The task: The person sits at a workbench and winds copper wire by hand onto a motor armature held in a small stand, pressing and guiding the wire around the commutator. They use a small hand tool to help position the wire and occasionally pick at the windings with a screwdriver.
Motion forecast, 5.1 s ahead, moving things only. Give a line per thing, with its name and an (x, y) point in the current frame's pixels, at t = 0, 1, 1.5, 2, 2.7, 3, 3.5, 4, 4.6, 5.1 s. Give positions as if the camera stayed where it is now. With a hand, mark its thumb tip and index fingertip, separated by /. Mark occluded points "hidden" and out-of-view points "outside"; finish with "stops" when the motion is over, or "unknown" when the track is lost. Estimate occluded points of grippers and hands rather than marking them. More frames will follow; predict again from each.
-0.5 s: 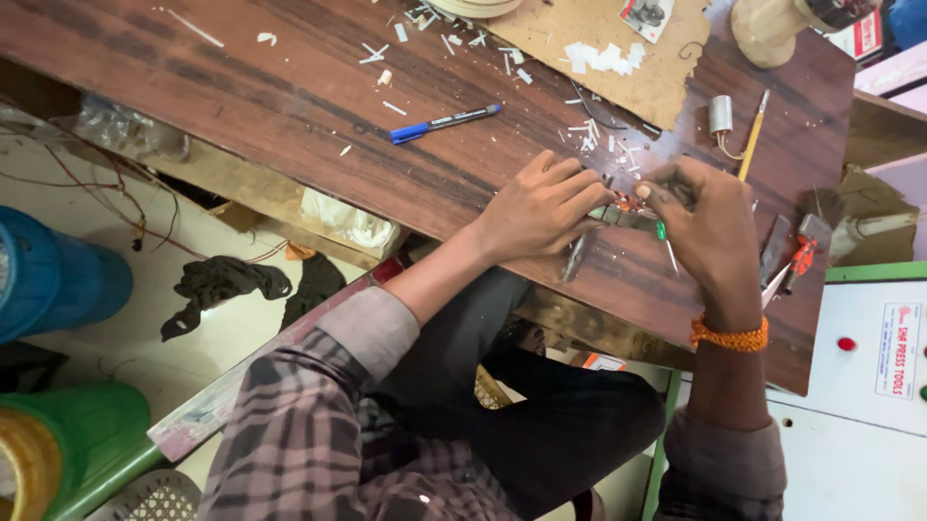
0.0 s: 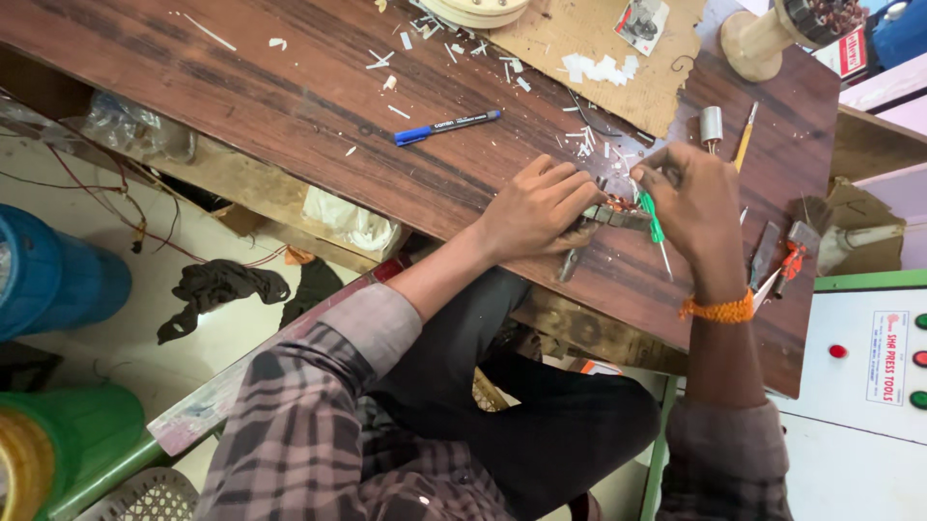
left hand: (592, 234)/(592, 194) (592, 194)/(611, 186) (586, 195)/(603, 189) (589, 225)/(617, 193) (588, 227)/(595, 199) (616, 203)/(609, 160) (593, 198)/(614, 189) (598, 229)/(629, 188) (586, 231)/(598, 195) (599, 238)/(598, 197)
right hand: (634, 173)/(647, 170) (607, 199)/(619, 186) (571, 261)/(565, 246) (620, 270)/(632, 273) (640, 183)/(650, 178) (623, 170)/(633, 163) (596, 230)/(611, 220) (611, 262)/(619, 255) (644, 212)/(654, 210) (625, 173)/(638, 165)

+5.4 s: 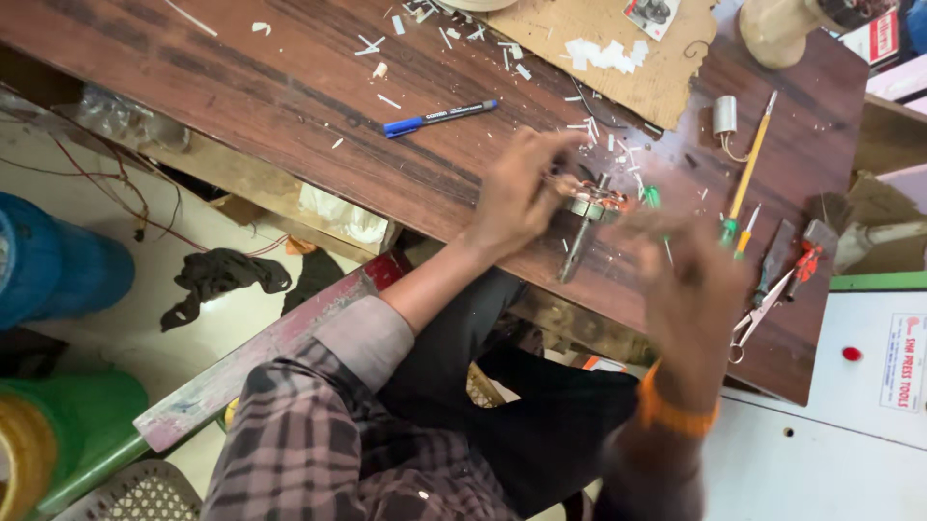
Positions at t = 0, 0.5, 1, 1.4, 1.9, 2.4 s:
black-cased smartphone: hidden hidden (439, 242) (430, 238) (445, 251) (457, 261)
left hand: (579, 176)/(586, 138) (490, 160)/(524, 170) (356, 237)/(431, 139) (342, 210)/(441, 135) (367, 227)/(464, 148) (378, 239)/(493, 195)
right hand: (631, 235)/(626, 240) (466, 485)/(462, 488) (511, 270)/(500, 254) (465, 298)/(479, 256) (457, 304)/(482, 258) (491, 321)/(498, 278)

